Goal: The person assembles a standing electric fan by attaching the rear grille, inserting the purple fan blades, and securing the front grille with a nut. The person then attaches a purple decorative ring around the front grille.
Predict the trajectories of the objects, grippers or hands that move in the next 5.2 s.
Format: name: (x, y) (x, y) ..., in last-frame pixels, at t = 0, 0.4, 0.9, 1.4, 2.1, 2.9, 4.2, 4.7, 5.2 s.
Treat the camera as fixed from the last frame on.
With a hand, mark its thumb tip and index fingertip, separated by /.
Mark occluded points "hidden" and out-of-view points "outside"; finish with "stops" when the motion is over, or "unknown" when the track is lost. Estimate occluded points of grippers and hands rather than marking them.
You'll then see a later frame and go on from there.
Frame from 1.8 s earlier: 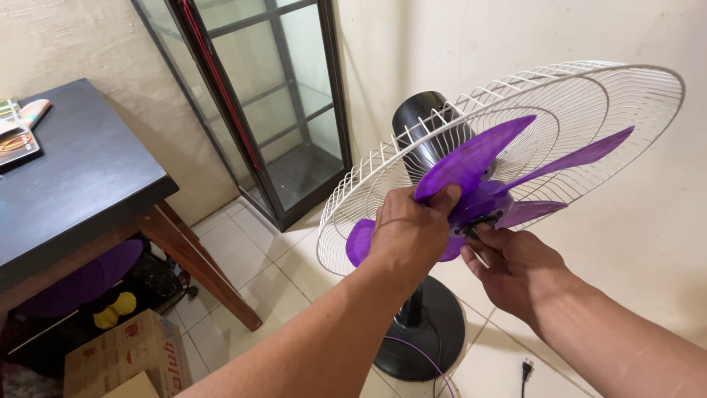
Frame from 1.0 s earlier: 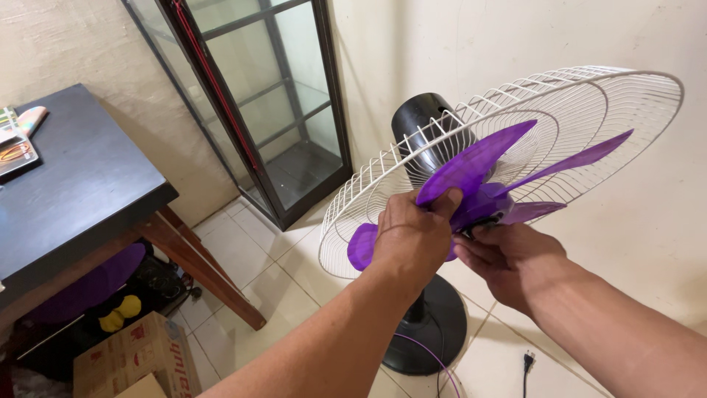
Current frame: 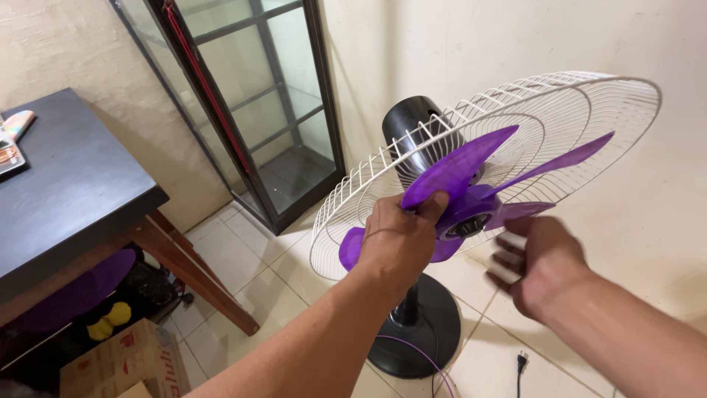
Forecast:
purple fan blades: (468, 206) (467, 207) (463, 207) (463, 211) (426, 242) (446, 177) stops
black blade nut: (468, 227) (464, 230) (464, 229) (463, 233) (447, 196) stops
purple plastic ring: (411, 381) (411, 381) (411, 381) (411, 381) (411, 381) (411, 381) (399, 386) (418, 297) (450, 261)
black standing fan with white rear grille: (440, 170) (435, 171) (433, 165) (433, 168) (425, 197) (441, 135) stops
left hand: (443, 194)/(434, 221) (438, 197)/(429, 221) (411, 219)/(419, 216) (401, 228)/(406, 222) (363, 252)/(365, 248) outside (354, 349)/(321, 333) (318, 316)/(308, 325) (286, 248)/(285, 247)
right hand: (517, 230)/(506, 230) (492, 233)/(479, 247) (476, 223)/(463, 228) (476, 227)/(466, 233) (453, 272)/(441, 274) outside (445, 367)/(433, 364) unknown

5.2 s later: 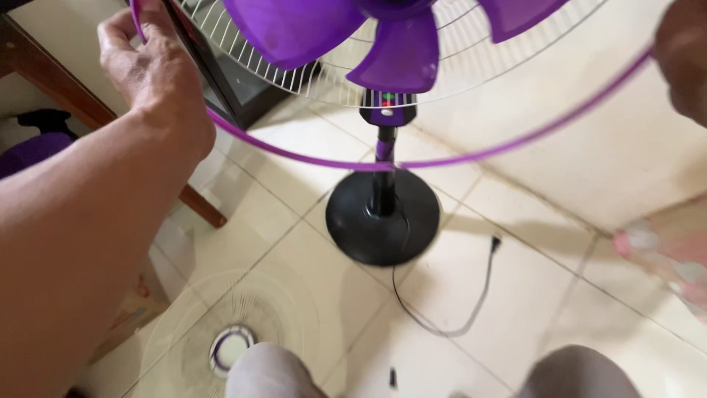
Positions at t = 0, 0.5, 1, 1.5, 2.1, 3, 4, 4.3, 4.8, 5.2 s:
purple plastic ring: (403, 44) outside outside outside outside outside outside outside outside outside
left hand: (153, 7)/(160, 18) outside outside outside outside outside outside outside outside outside

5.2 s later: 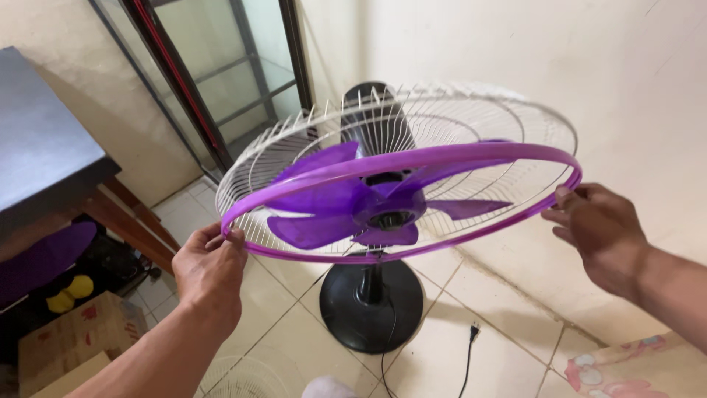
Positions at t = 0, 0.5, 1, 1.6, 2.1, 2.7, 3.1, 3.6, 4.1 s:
purple plastic ring: (401, 202) (403, 193) (414, 168) (422, 151) (426, 141) (431, 168) (403, 187) (398, 251) (372, 140)
left hand: (238, 230)/(234, 226) (229, 224)/(232, 224) (233, 213)/(228, 212) (253, 161)/(244, 145) (315, 139)/(253, 168) (246, 190)/(225, 180) (255, 239)/(208, 217) (284, 247)/(288, 243) (284, 285)/(278, 276)
right hand: (560, 188)/(552, 195) (566, 179)/(561, 185) (573, 169)/(568, 176) (508, 132)/(529, 132) (473, 120)/(537, 131) (528, 175)/(560, 151) (524, 215)/(536, 202) (473, 243)/(482, 241) (491, 261)/(483, 255)

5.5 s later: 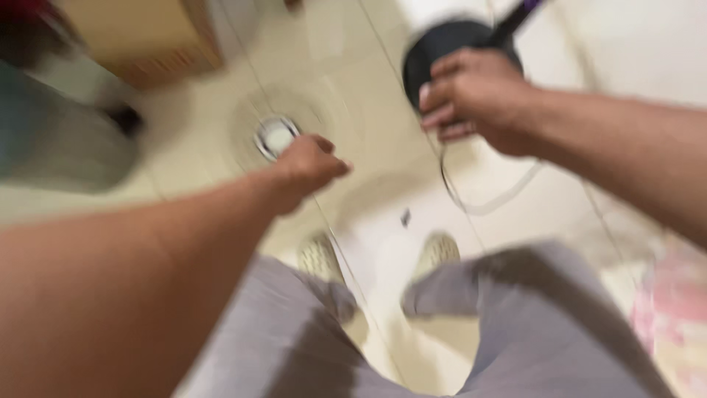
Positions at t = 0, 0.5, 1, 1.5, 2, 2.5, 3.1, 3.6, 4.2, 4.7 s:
white front grille with purple hub: (277, 138) (265, 156) (342, 130) (641, 44) outside outside outside outside outside outside
left hand: (348, 167)/(331, 154) (326, 212)/(314, 205) (333, 63)/(333, 14) unknown
right hand: (421, 95)/(428, 72) (411, 185)/(413, 170) (501, 122)/(515, 80) outside unknown

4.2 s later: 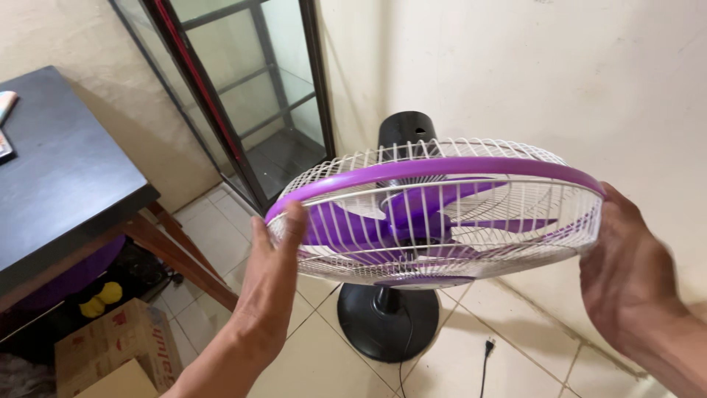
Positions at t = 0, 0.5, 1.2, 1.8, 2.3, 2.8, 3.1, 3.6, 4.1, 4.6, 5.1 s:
white front grille with purple hub: (433, 238) (422, 230) (426, 232) (426, 256) stops
small black knob: outside outside outside outside outside outside outside outside (419, 352) (426, 92) (400, 129)
left hand: (289, 214)/(258, 225) (315, 201)/(266, 206) (338, 210)/(259, 207) (368, 334)/(313, 326) outside/(363, 394) outside/(362, 389) outside/(362, 390) outside/(359, 391) (328, 362)/(301, 331) (411, 143)/(379, 135) (417, 160)/(392, 138)
right hand: (605, 193)/(584, 185) (579, 174)/(570, 193) (562, 198)/(572, 200) (545, 352)/(570, 303) outside outside outside outside (431, 342)/(430, 325) (445, 79)/(442, 86) (405, 120)/(405, 128)

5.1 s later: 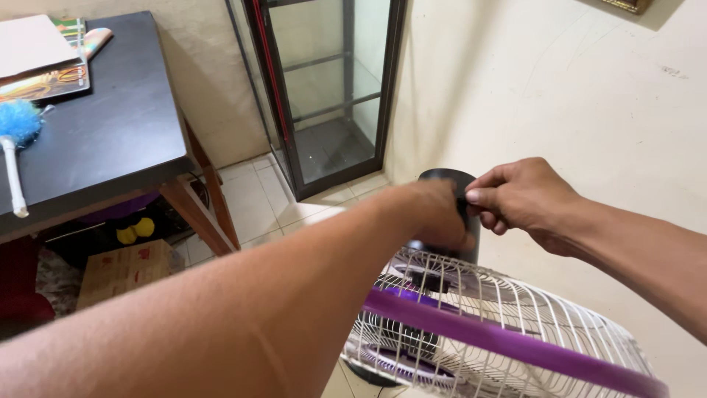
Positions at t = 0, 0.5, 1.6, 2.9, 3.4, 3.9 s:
small black knob: (463, 203) (465, 205) hidden hidden hidden (474, 238)
left hand: (472, 251)/(450, 206) (469, 266)/(447, 214) unknown

